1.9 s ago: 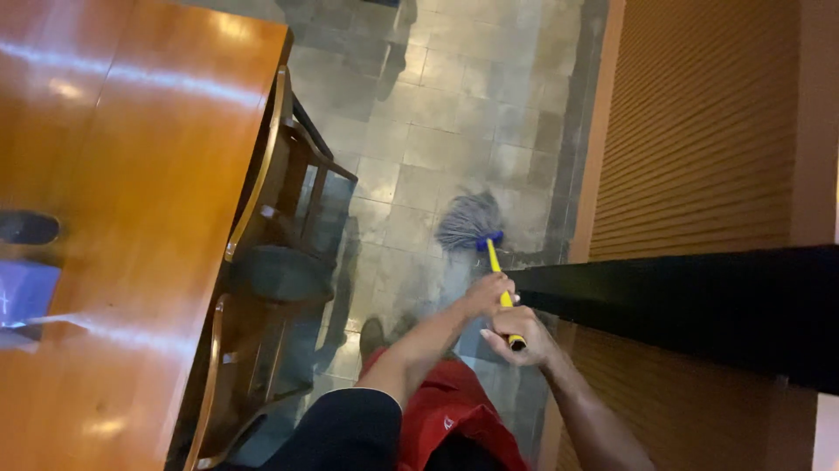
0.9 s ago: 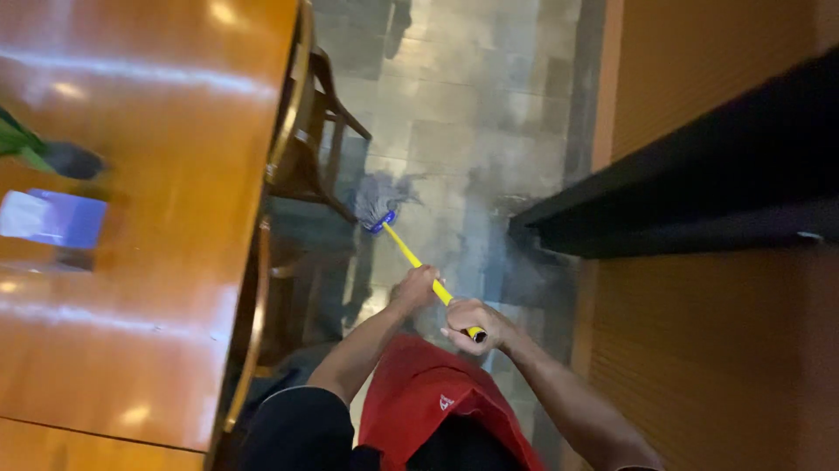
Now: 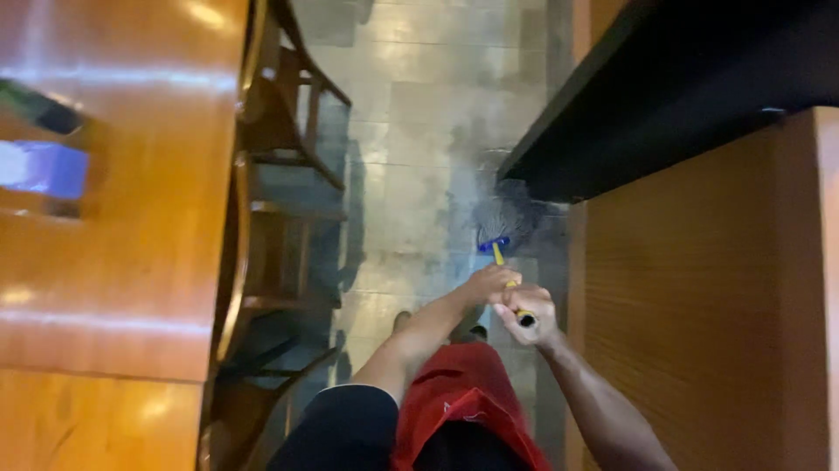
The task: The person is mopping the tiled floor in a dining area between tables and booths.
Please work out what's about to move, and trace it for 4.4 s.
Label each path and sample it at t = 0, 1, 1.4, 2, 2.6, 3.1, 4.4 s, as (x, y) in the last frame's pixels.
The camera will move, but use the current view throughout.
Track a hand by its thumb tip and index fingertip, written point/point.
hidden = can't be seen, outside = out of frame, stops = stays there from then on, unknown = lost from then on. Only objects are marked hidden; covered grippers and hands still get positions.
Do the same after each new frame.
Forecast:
string mop with yellow handle: (499, 259) (498, 332) (558, 388) (375, 447) outside outside outside
left hand: (513, 302)/(515, 290) (530, 349)/(521, 344) (570, 413)/(569, 402) (410, 446)/(408, 427) outside outside outside
right hand: (498, 306)/(514, 316) (546, 437)/(570, 445) outside outside outside outside outside

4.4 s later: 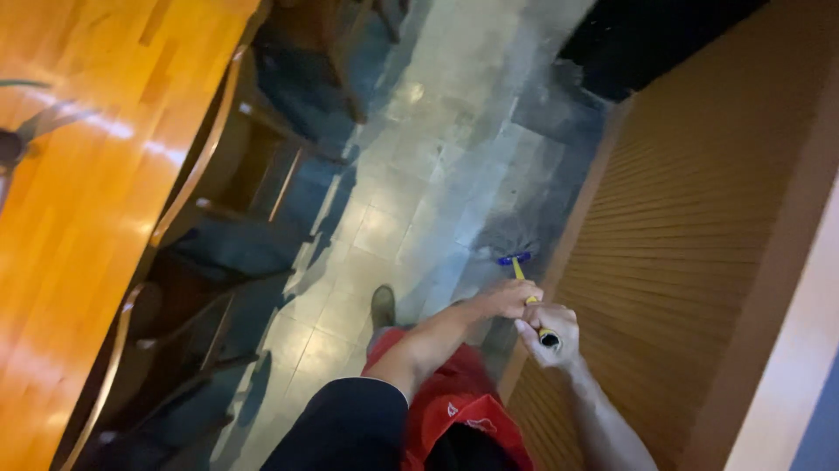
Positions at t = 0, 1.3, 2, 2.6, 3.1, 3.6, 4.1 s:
string mop with yellow handle: (520, 276) (295, 246) (485, 275) (411, 283) (309, 285) (458, 369) (416, 381)
left hand: (538, 313)/(532, 307) (358, 260)/(359, 251) (517, 294)/(510, 287) (432, 313)/(434, 295) (356, 296)/(353, 289) (483, 388)/(475, 380) (429, 401)/(430, 388)
right hand: (517, 321)/(534, 334) (316, 302)/(338, 299) (506, 333)/(524, 347) (382, 352)/(398, 363) (330, 350)/(347, 358) outside outside

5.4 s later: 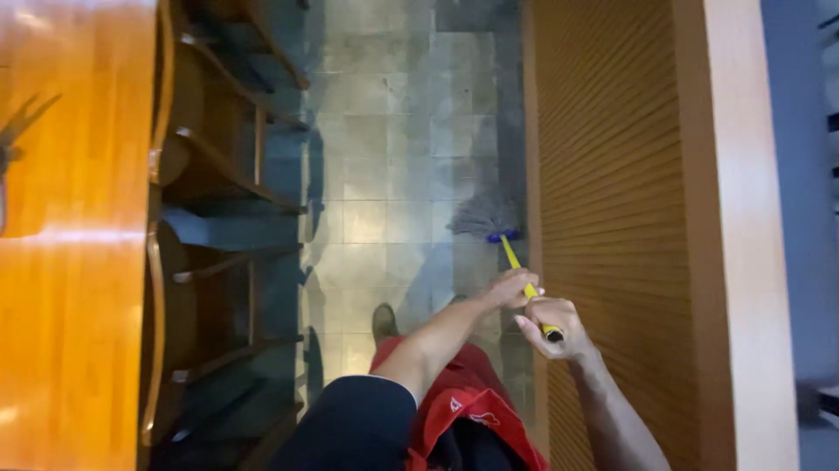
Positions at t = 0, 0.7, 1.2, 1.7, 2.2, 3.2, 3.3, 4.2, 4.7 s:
string mop with yellow handle: (514, 263) (287, 299) (453, 283) (484, 303) (277, 355) (509, 374) (484, 378) (352, 393) (529, 414)
left hand: (542, 291)/(532, 290) (345, 309)/(338, 298) (492, 295)/(481, 294) (513, 326)/(504, 319) (334, 348)/(331, 341) (536, 392)/(527, 385) (513, 394)/(507, 384) (400, 381)/(398, 370) (553, 423)/(545, 414)
right hand: (520, 320)/(540, 332) (311, 352)/(334, 350) (493, 353)/(519, 358) (493, 370)/(514, 385) (318, 407)/(335, 408) outside outside outside outside

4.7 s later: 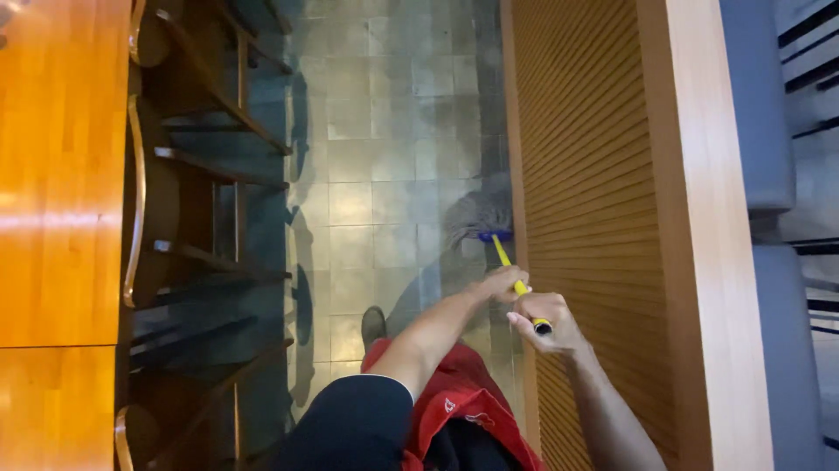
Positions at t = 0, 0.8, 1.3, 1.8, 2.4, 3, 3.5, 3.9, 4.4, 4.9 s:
string mop with yellow handle: (505, 260) (263, 282) (435, 280) (459, 297) (279, 341) (497, 357) (351, 388) (248, 405) (432, 386) (469, 424)
left hand: (532, 293)/(524, 288) (317, 291)/(315, 279) (476, 299)/(471, 292) (481, 321)/(480, 310) (336, 336)/(333, 328) (522, 374)/(517, 366) (397, 391)/(394, 379) (308, 384)/(302, 380) (476, 385)/(471, 375) (501, 437)/(497, 423)
right hand: (511, 315)/(528, 324) (289, 319)/(304, 319) (468, 334)/(489, 339) (451, 352)/(472, 360) (303, 411)/(323, 413) (498, 441)/(523, 454) outside outside outside outside

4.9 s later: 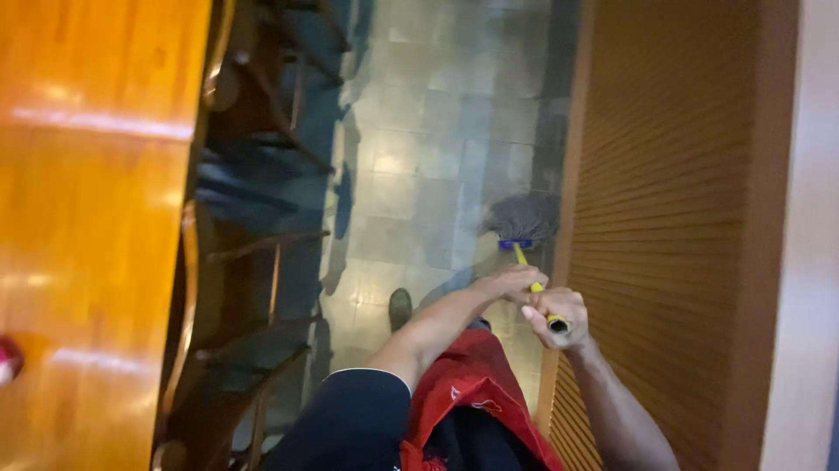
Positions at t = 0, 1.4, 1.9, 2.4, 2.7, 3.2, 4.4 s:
string mop with yellow handle: (522, 262) (554, 319) (359, 328) (347, 336) (490, 340) (470, 357) (499, 399)
left hand: (542, 300)/(539, 291) (573, 350)/(568, 339) (405, 340)/(399, 332) (395, 332)/(394, 319) (526, 351)/(515, 346) (502, 370)/(495, 361) (529, 406)/(523, 396)
right hand: (524, 311)/(544, 327) (545, 393)/(571, 405) (349, 410)/(373, 416) (400, 399)/(419, 402) (527, 437)/(551, 449) (481, 438)/(501, 452) outside

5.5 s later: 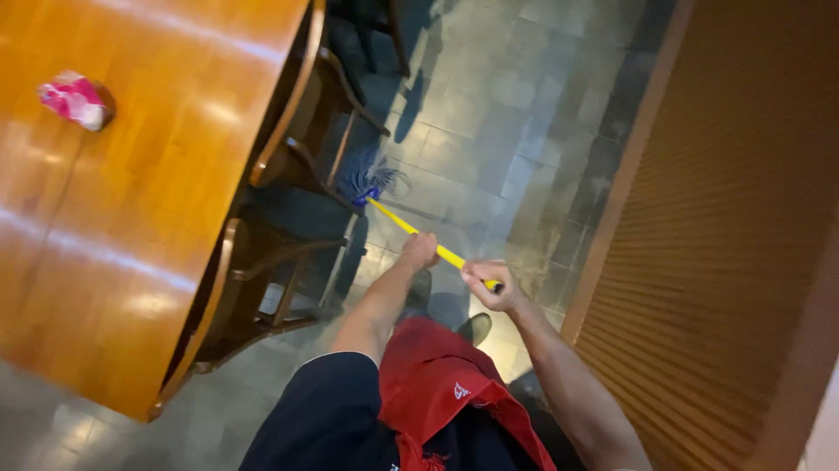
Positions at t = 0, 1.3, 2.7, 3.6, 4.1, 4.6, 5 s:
string mop with yellow handle: (410, 230) (375, 312) (382, 398) outside outside (272, 423) outside
left hand: (438, 254)/(431, 247) (410, 333)/(411, 323) (408, 408)/(409, 397) (508, 470)/(499, 462) outside/(436, 466) (319, 406)/(321, 398) (448, 464)/(441, 459)
right hand: (466, 276)/(479, 285) (390, 386)/(407, 396) outside outside outside outside outside

